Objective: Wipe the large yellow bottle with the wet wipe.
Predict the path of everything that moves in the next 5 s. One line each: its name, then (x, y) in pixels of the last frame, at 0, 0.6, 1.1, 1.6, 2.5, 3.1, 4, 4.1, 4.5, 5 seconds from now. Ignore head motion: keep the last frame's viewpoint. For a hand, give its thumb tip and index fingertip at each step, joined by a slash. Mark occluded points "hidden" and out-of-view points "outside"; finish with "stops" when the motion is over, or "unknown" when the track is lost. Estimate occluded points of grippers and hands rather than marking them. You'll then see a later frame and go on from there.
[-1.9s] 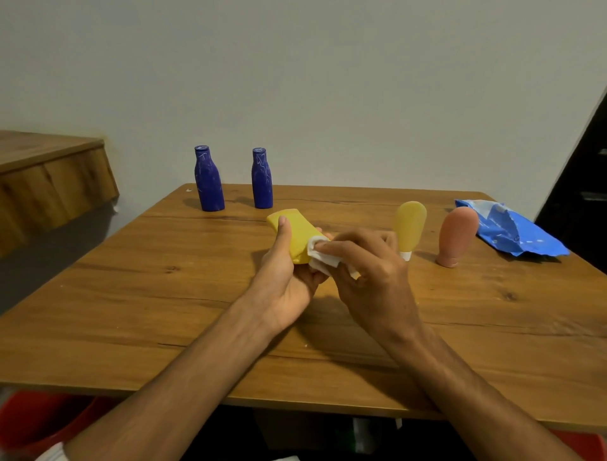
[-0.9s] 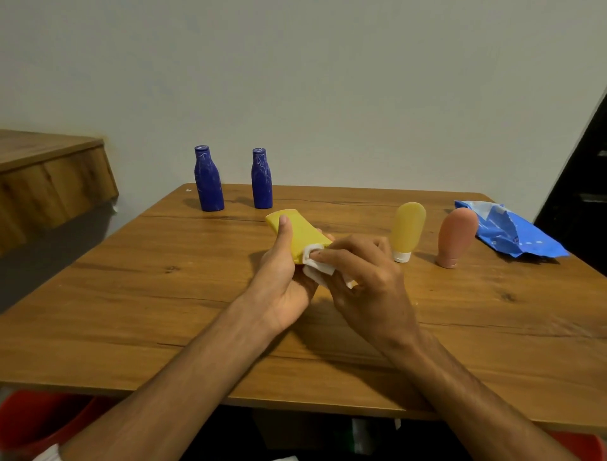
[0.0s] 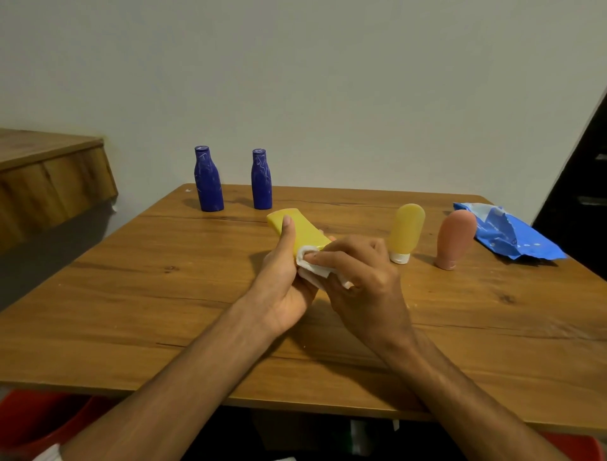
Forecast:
large yellow bottle: (301, 233) (306, 221) (319, 252) (321, 250) (306, 253) (308, 253) (305, 261) (307, 259) (312, 267) (310, 249)
white wet wipe: (311, 264) (354, 232) (356, 226) (362, 223) (333, 240) (345, 241) (331, 266) (335, 257) (337, 266) (359, 234)
left hand: (291, 217)/(320, 239) (322, 225)/(328, 227) (342, 266)/(334, 237) (344, 268)/(335, 241) (320, 261)/(324, 242) (308, 259)/(322, 237) (299, 268)/(320, 242) (296, 265)/(318, 238) (303, 271)/(325, 246) (322, 261)/(323, 230)
right hand: (311, 266)/(314, 255) (350, 227)/(352, 212) (351, 219)/(355, 202) (357, 223)/(361, 204) (327, 242)/(326, 225) (339, 241)/(330, 223) (326, 264)/(308, 255) (334, 254)/(317, 242) (335, 261)/(318, 252) (353, 222)/(347, 211)

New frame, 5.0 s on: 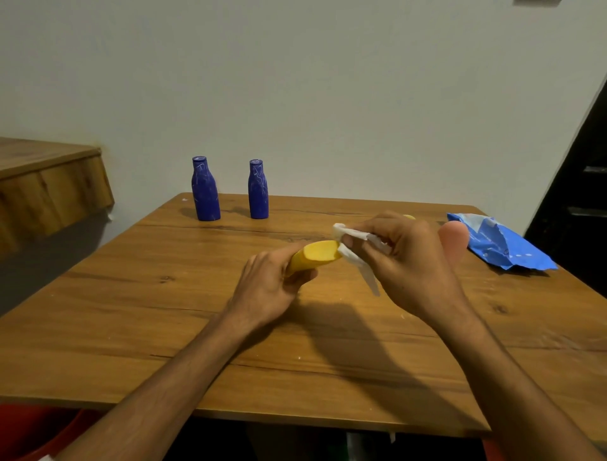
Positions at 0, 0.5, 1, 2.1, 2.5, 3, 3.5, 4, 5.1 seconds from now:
large yellow bottle: (305, 259) (306, 261) (308, 260) (314, 265) (312, 265) (319, 246) (350, 233) stops
white wet wipe: (354, 246) (336, 247) (346, 244) (345, 242) (345, 244) (362, 252) (373, 263) (370, 261) (367, 265)
left hand: (317, 272)/(318, 241) (320, 275)/(322, 251) (322, 276)/(326, 256) (325, 285)/(330, 265) (323, 283)/(326, 262) (335, 261)/(329, 235) (359, 250)/(356, 233) (359, 244)/(360, 230) (358, 246)/(350, 224)
right hand: (347, 234)/(341, 223) (333, 254)/(327, 230) (338, 248)/(333, 226) (343, 241)/(335, 220) (339, 246)/(333, 225) (357, 247)/(352, 239) (371, 261)/(369, 259) (370, 259)/(367, 258) (363, 263)/(361, 261)

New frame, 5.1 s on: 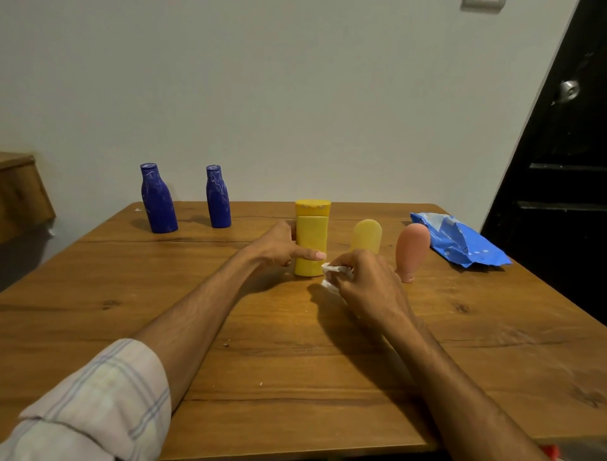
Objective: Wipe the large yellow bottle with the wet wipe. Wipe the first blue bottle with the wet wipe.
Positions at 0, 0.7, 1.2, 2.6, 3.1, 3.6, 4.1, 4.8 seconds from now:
white wet wipe: (332, 273) (248, 252) (227, 240) (227, 224) (250, 223) (261, 258) (268, 272) (264, 293)
blue bottle: (218, 198) (218, 198) (218, 198) (207, 194) (233, 205) (254, 223) (250, 239) (265, 252)
left hand: (323, 253)/(314, 230) (244, 243)/(245, 224) (223, 231)/(207, 206) (229, 211)/(203, 192) (249, 214)/(228, 200) (206, 213)/(254, 221) (223, 225)/(274, 242) (241, 238)/(286, 258)
right hand: (328, 272)/(326, 269) (244, 243)/(243, 239) (225, 227)/(226, 225) (223, 209)/(226, 206) (247, 207)/(247, 198) (256, 256)/(256, 235) (265, 270)/(262, 247) (265, 295)/(260, 271)

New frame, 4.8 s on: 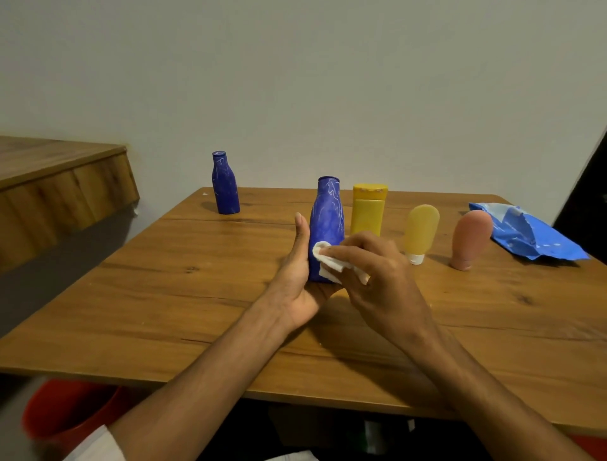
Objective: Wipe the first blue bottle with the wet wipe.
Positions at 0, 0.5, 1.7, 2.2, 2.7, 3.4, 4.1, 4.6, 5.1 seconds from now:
white wet wipe: (328, 262) (329, 265) (337, 254) (351, 239) (358, 233) (356, 245) (340, 272) (345, 253) (349, 253)
blue bottle: (326, 229) (321, 224) (342, 231) (347, 243) (353, 248) (336, 234) (324, 231) (334, 235) (335, 235)
left hand: (307, 215)/(345, 236) (299, 214)/(335, 228) (321, 225)/(351, 239) (330, 230)/(360, 236) (347, 233)/(354, 231) (316, 222)/(344, 231) (308, 217)/(338, 232) (320, 224)/(345, 235) (320, 223)/(340, 233)
right hand: (330, 264)/(324, 244) (329, 276)/(321, 248) (335, 265)/(333, 243) (349, 243)/(349, 221) (361, 238)/(357, 213) (355, 243)/(354, 223) (336, 267)/(333, 247) (343, 252)/(341, 230) (343, 254)/(342, 233)

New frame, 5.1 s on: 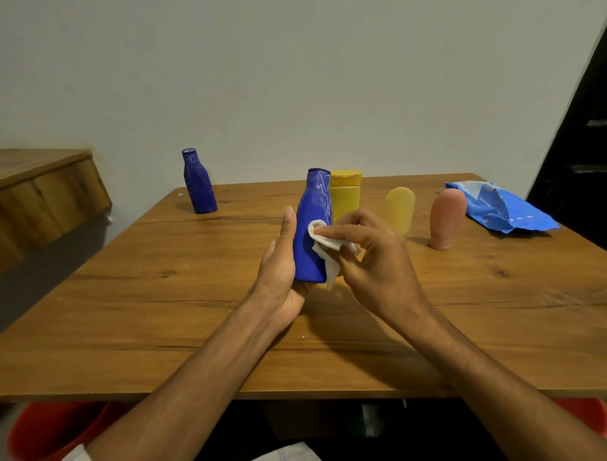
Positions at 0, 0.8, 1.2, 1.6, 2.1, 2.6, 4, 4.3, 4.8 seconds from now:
white wet wipe: (325, 243) (333, 232) (316, 258) (331, 234) (331, 234) (345, 220) (341, 215) (338, 224) (320, 242)
blue bottle: (311, 226) (314, 227) (307, 225) (312, 228) (311, 234) (314, 235) (319, 235) (319, 235) (325, 257)
left hand: (294, 215)/(317, 224) (298, 213)/(320, 219) (290, 213)/(314, 224) (300, 214)/(319, 219) (301, 215)/(329, 227) (305, 214)/(341, 228) (307, 213)/(342, 233) (290, 209)/(344, 226) (306, 218)/(346, 228)
right hand: (319, 245)/(317, 223) (331, 226)/(329, 208) (313, 257)/(306, 235) (329, 230)/(327, 210) (329, 230)/(324, 210) (344, 212)/(339, 195) (338, 217)/(339, 194) (333, 225)/(333, 202) (319, 256)/(313, 238)

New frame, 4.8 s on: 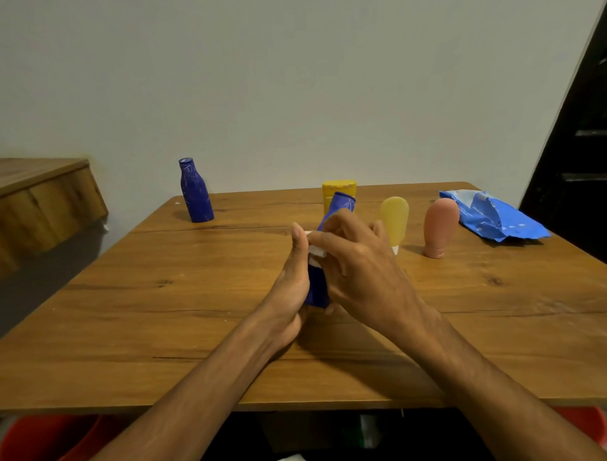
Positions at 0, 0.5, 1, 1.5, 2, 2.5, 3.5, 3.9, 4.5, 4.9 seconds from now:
white wet wipe: (315, 251) (319, 251) (333, 229) (330, 235) (334, 224) (349, 210) (349, 205) (342, 217) (352, 209) (353, 206)
blue bottle: (320, 266) (321, 271) (329, 254) (313, 242) (315, 239) (321, 243) (328, 247) (318, 241) (323, 246) (326, 247)
left hand: (301, 227)/(341, 237) (313, 228)/(337, 236) (320, 228)/(348, 242) (295, 221)/(345, 233) (293, 220)/(342, 232) (300, 221)/(349, 238) (308, 224)/(351, 237) (295, 222)/(344, 234) (301, 223)/(351, 239) (306, 224)/(354, 243)
right hand: (314, 265)/(308, 247) (315, 255)/(313, 257) (334, 233)/(328, 213) (326, 237)/(324, 214) (332, 224)/(331, 203) (349, 209)/(347, 183) (351, 207)/(342, 183) (339, 210)/(332, 192) (350, 203)/(344, 183) (351, 200)/(344, 182)

